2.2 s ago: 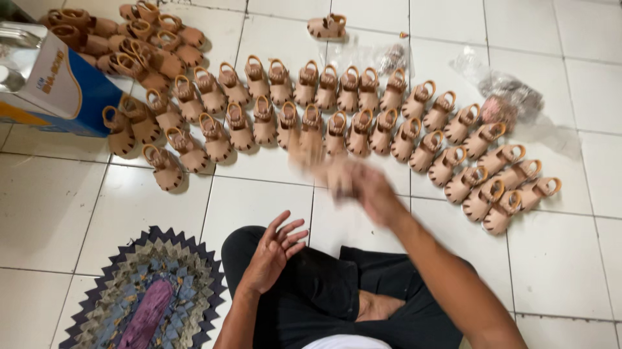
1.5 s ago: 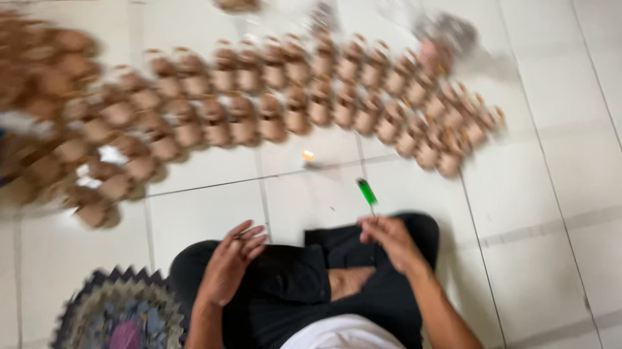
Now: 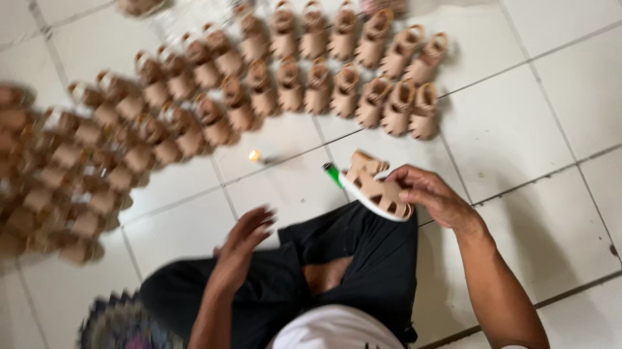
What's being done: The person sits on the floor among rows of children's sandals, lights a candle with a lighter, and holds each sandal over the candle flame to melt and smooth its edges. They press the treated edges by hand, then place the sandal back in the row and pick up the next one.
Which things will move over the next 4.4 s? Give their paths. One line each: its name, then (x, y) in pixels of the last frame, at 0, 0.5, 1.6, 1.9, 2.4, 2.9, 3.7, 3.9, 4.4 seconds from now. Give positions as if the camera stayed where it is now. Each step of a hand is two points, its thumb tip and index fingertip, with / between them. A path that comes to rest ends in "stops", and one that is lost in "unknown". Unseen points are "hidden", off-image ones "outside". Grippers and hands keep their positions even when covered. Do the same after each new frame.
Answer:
tan child's sandal with white sole: (376, 188) (261, 241) (212, 133) (210, 139) (211, 145) (208, 143) (207, 141) (207, 140) (187, 182)
left hand: (261, 232)/(263, 211) (293, 241)/(295, 218) (236, 156)/(243, 140) (238, 155)/(245, 138) (242, 155)/(249, 137) unknown
right hand: (399, 193)/(386, 182) (326, 222)/(310, 210) (287, 134)/(301, 114) (288, 136)/(301, 116) (292, 139)/(304, 121) (288, 135)/(299, 117) (287, 137)/(298, 117) (287, 137)/(298, 117) (330, 140)/(326, 143)

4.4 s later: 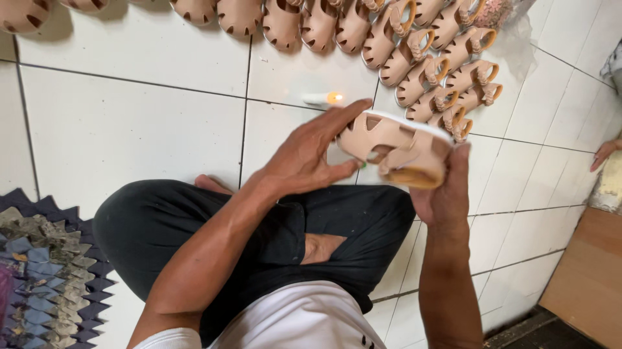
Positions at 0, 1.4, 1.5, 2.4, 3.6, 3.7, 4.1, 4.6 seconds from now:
tan child's sandal with white sole: (397, 147) (378, 103) (377, 102) (362, 120) (332, 294) (333, 300) (340, 317) (333, 321)
left hand: (353, 163)/(365, 100) (303, 83)/(311, 77) (304, 84)/(312, 79) (308, 108)/(305, 87) (308, 234)/(360, 253) (312, 238)/(362, 257) (326, 254)/(367, 285) (327, 261)/(355, 282)
right hand: (452, 150)/(419, 137) (411, 95)/(368, 101) (409, 92)/(367, 100) (385, 114)/(353, 112) (371, 276)/(370, 238) (361, 291)/(360, 255) (362, 308)/(361, 284) (365, 300)/(363, 286)

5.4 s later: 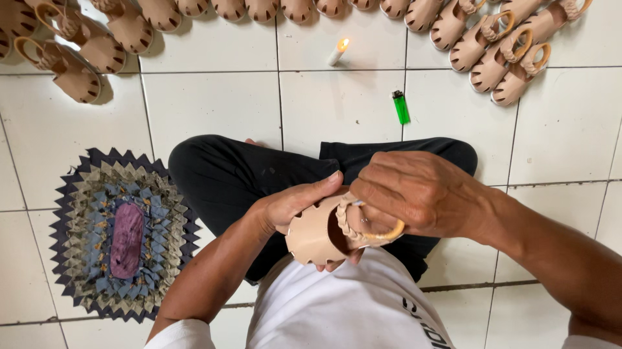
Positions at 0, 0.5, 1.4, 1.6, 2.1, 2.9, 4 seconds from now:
tan child's sandal with white sole: (337, 229) (338, 231) (365, 137) (350, 136) (321, 136) outside hidden
left hand: (330, 171)/(371, 220) (333, 170)/(367, 195) (354, 137)/(343, 94) (339, 135)/(334, 104) (282, 108)/(334, 112) (197, 141)/(243, 124) (264, 111)/(282, 115)
right hand: (366, 200)/(358, 184) (370, 190)/(362, 174) (367, 137)/(363, 118) (352, 140)/(348, 122) (366, 127)/(364, 90) (262, 3)/outside (518, 91)/(527, 90)

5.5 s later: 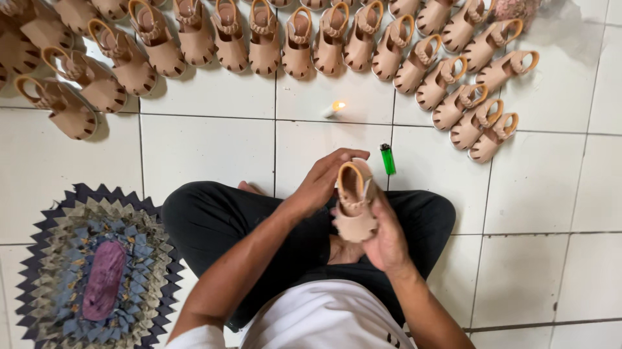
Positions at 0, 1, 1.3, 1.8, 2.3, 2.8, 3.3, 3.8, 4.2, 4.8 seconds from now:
tan child's sandal with white sole: (355, 201) (374, 122) (376, 114) (376, 104) (370, 106) (368, 117) (394, 108) (381, 121) (386, 122) (365, 125)
left hand: (341, 150)/(361, 155) (326, 99)/(333, 79) (327, 99)/(337, 77) (329, 98)/(338, 77) (327, 97)/(337, 76) (327, 98)/(338, 78) (334, 99)/(342, 87) (373, 141)/(375, 131) (364, 140)/(368, 133) (331, 109)/(329, 90)
right hand: (379, 201)/(357, 178) (392, 123)/(404, 96) (395, 121)/(406, 95) (396, 106)/(405, 82) (392, 107)/(401, 83) (390, 114)/(399, 91) (403, 123)/(430, 90) (395, 135)/(396, 119) (396, 142)/(409, 120) (378, 144)/(394, 113)

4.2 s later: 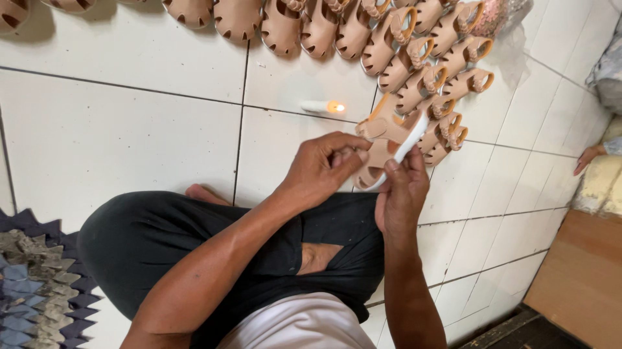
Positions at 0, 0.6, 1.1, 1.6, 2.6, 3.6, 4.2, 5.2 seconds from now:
tan child's sandal with white sole: (391, 141) (362, 137) outside hidden hidden hidden hidden hidden
tan child's sandal with white sole: (446, 144) (446, 144) (446, 144) (446, 144) (343, 190) (364, 127) (367, 118) (368, 112)
left hand: (361, 155)/(364, 146) (328, 113)/(322, 83) (204, 51)/(223, 39) (229, 79)/(230, 74) (327, 161)/(337, 161) (299, 79)/(300, 52) (316, 86)/(321, 60) (320, 91)/(327, 64)
right hand: (392, 161)/(400, 134) (370, 159)/(389, 125) outside (401, 162)/(405, 157) (342, 224)/(362, 198) (395, 143)/(401, 113) (386, 128)/(396, 101) (389, 121)/(396, 94)

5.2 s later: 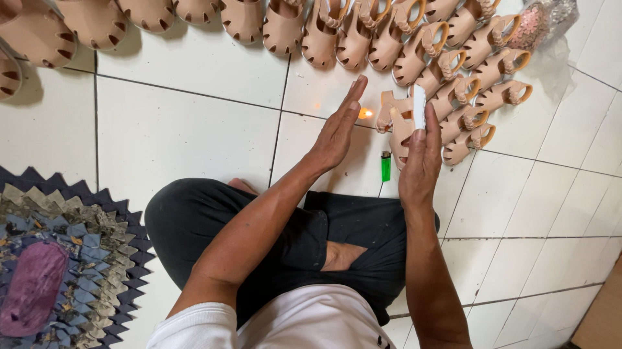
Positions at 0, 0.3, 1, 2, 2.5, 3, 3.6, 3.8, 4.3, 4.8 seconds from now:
tan child's sandal with white sole: (400, 124) (396, 127) (412, 109) (399, 109) (433, 134) (408, 133) (405, 113) (417, 121) (359, 186) (359, 214)
left hand: (355, 103)/(363, 79) (356, 104)/(363, 79) (352, 98)/(358, 74) (353, 98)/(360, 75) (352, 96)/(358, 72) (353, 96)/(359, 72) (351, 95)/(356, 72) (358, 100)/(355, 75) (370, 218)/(371, 188) (378, 244)/(375, 221)
right hand: (421, 133)/(429, 107) (415, 133)/(424, 107) (388, 133)/(434, 102) (384, 136)/(419, 110) (429, 146)/(453, 115) (418, 138)/(428, 109) (389, 137)/(424, 108) (390, 143)/(435, 113) (421, 214)/(426, 199) (420, 241)/(404, 237)

